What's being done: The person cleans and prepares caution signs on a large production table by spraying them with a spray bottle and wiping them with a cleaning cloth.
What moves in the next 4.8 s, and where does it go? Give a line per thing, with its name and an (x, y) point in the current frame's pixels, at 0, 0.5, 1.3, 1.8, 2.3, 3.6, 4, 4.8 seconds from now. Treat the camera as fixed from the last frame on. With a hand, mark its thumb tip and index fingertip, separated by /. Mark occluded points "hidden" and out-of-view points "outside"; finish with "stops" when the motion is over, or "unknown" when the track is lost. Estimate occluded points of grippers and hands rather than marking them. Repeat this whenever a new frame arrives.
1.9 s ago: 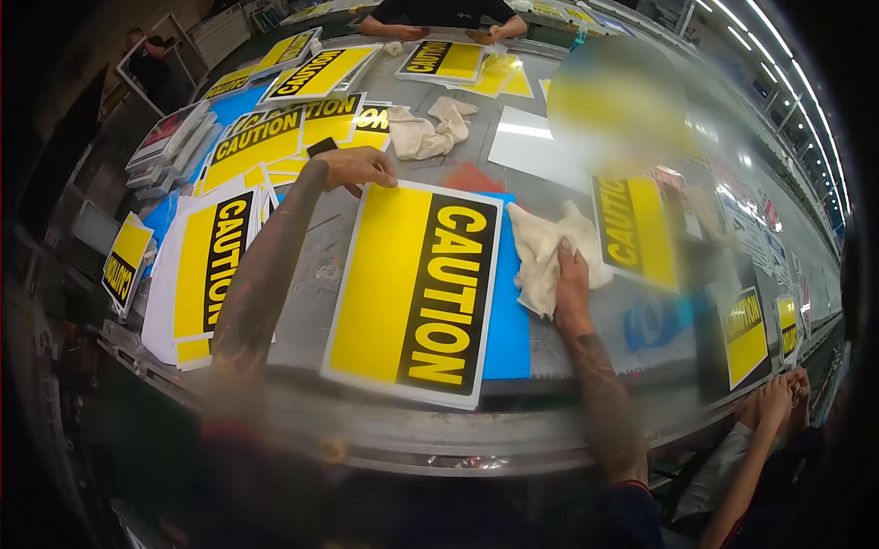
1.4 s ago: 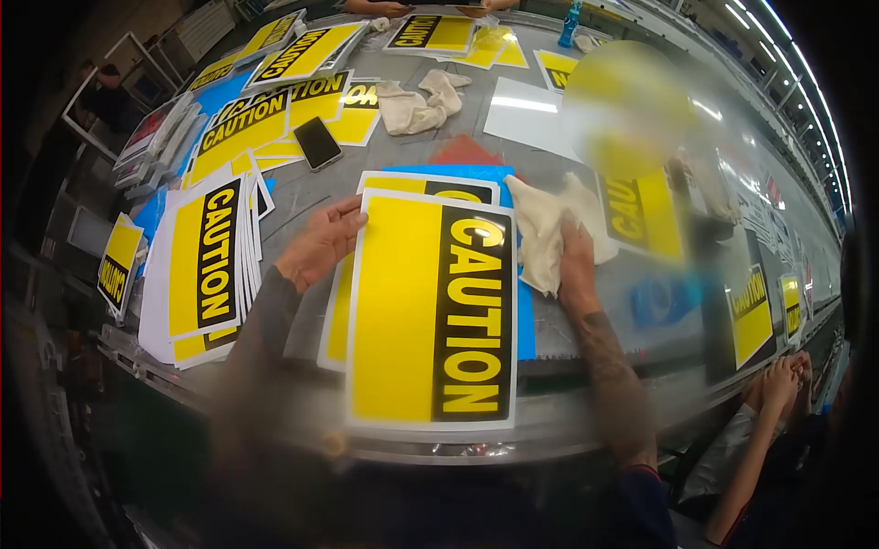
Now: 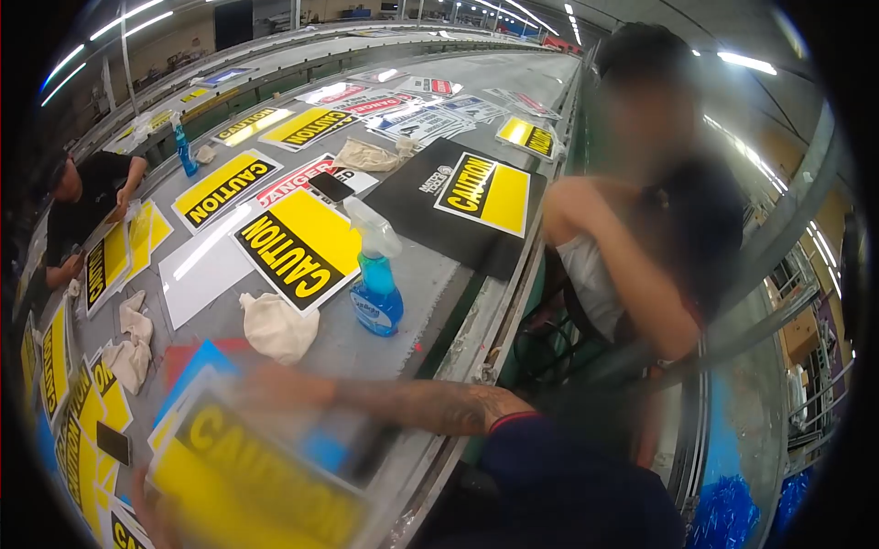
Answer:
yellow caution sign: (254, 480) (258, 484) (242, 484) hidden hidden outside stops
yellow caution sign: hidden hidden hidden (277, 476) (287, 478) (250, 479) stops
cream cleaning cloth: (279, 327) (279, 327) (279, 327) (279, 327) (279, 327) (249, 357) (200, 442) outside
blue spray bottle: (375, 281) (375, 281) (375, 281) (375, 281) (375, 281) (375, 281) (375, 281) (365, 452)
left hand: (170, 495)/(145, 463) (168, 493)/(142, 465) (146, 516)/(134, 495) unknown
right hand: (242, 413)/(232, 393) (242, 408)/(233, 391) (238, 398)/(243, 399) (250, 411)/(255, 385) (251, 405)/(253, 389) (225, 355)/(228, 336) (259, 548)/(233, 513) (332, 497)/(305, 482)

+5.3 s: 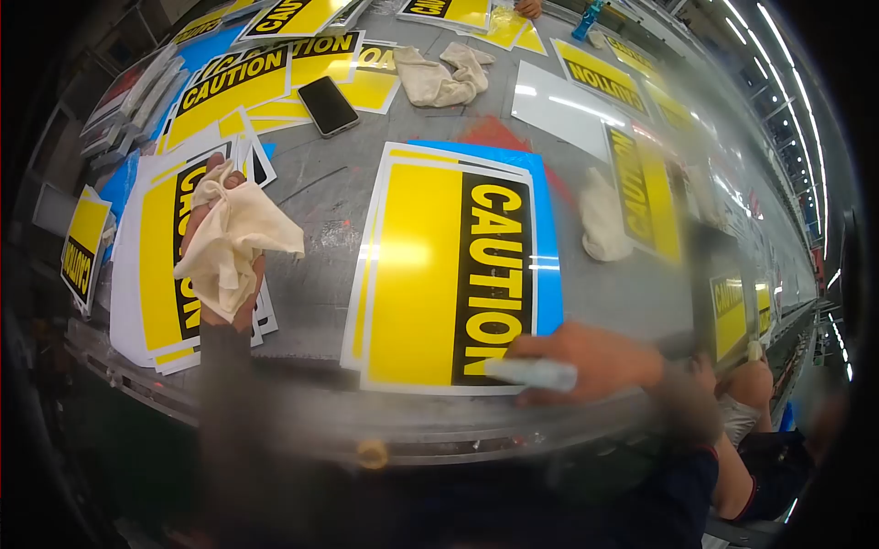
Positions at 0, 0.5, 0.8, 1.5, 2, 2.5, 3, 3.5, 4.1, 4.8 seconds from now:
cream cleaning cloth: (233, 247) (245, 237) (270, 247) (473, 294) (513, 262) (501, 264) (505, 206) (496, 218) (460, 182) (436, 247)
blue spray bottle: (543, 373) (632, 305) (692, 303) stops
left hand: (208, 213)/(216, 173) (217, 204)/(228, 162) (235, 204)/(252, 163) (462, 267)/(442, 181) (382, 310)/(388, 247) (385, 304)/(381, 255) (388, 300)/(381, 256) (387, 299)/(382, 256) (382, 314)/(374, 274) (365, 375)/(351, 347)
right hand: (522, 402)/(511, 362) (621, 268)/(624, 231) (724, 266)/(727, 253) (636, 388)/(657, 299) (509, 319)/(503, 285) (507, 301)/(476, 264) (509, 239)/(491, 195) (488, 252)/(476, 208) (451, 205)/(437, 170) (437, 298)/(396, 265)

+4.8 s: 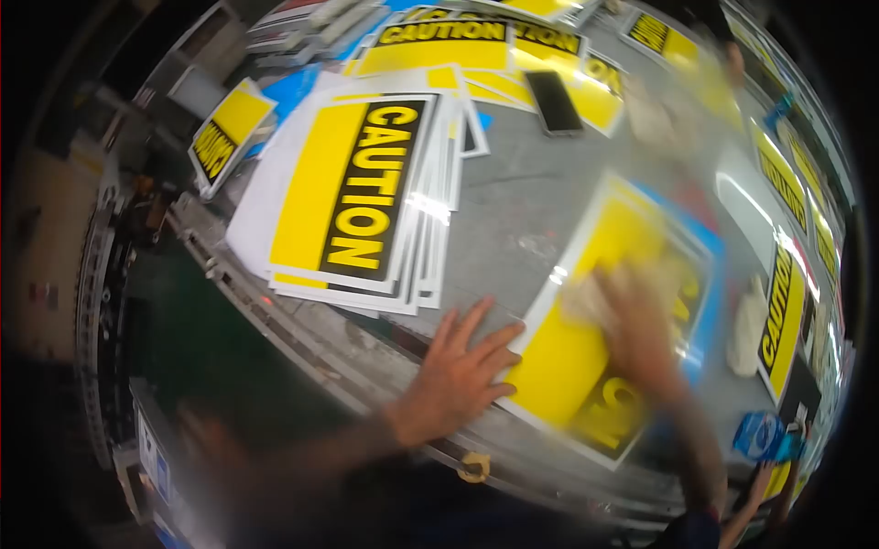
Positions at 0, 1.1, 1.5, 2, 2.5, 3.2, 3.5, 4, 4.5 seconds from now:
cream cleaning cloth: (618, 295) (578, 308) (617, 234) (580, 337) (607, 332) (592, 337) (569, 331) (540, 358) (544, 367)
left hand: (507, 391)/(510, 361) (505, 394)/(522, 358) (511, 382)/(524, 360) (510, 379)/(527, 357) (506, 377)/(525, 356) (496, 368)/(525, 357) (489, 381)/(512, 339) (477, 399)/(484, 366) (477, 397)/(490, 365)
right hand: (602, 346)/(583, 299) (583, 333)/(559, 289) (610, 271)/(599, 223) (600, 323)/(585, 288) (610, 355)/(598, 335) (585, 381)/(570, 367) (577, 361)/(559, 343) (545, 396)/(523, 377) (538, 427)/(517, 408)

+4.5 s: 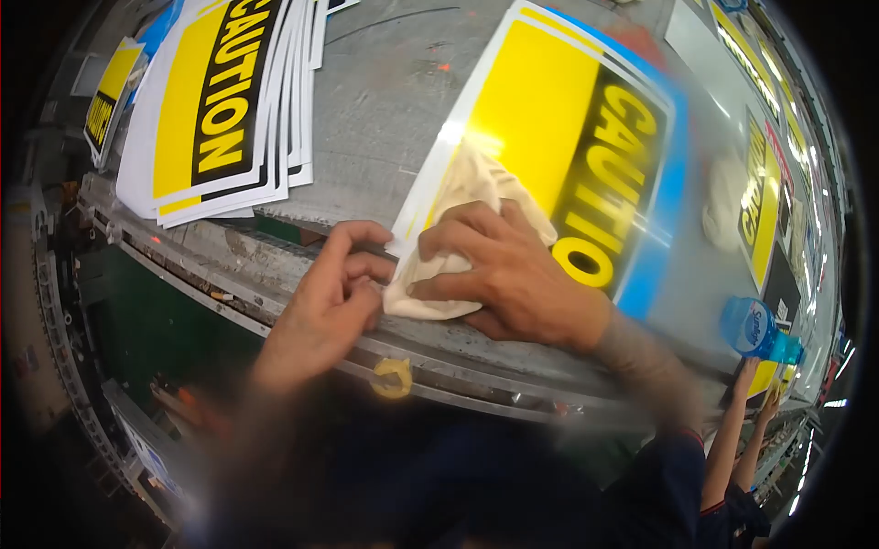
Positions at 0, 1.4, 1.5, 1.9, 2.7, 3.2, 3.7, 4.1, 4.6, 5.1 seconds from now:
yellow caution sign: (538, 178) (563, 167) (564, 162) (564, 162) (535, 199) (546, 187) (568, 210) (568, 210) (561, 195) (568, 201)
cream cleaning cloth: (460, 233) (502, 147) (498, 146) (540, 147) (538, 229) (472, 229) (536, 262) (646, 254) (537, 268) (487, 335)
left hand: (376, 287)/(386, 241) (376, 263)/(374, 251) (364, 269)/(372, 278) (323, 289)/(365, 269) (385, 316)/(392, 294) (383, 296)/(379, 284) (515, 291)/(538, 191) (472, 324)/(480, 231) (405, 306)/(397, 244) (402, 301)/(408, 252)
right hand: (469, 316)/(431, 293) (492, 192)/(465, 145) (505, 171)/(490, 141) (557, 187)/(544, 121) (543, 232)/(537, 197) (467, 240)/(488, 115) (549, 261)/(549, 190) (607, 253)/(631, 179) (531, 299)/(521, 235) (490, 338)/(453, 304)

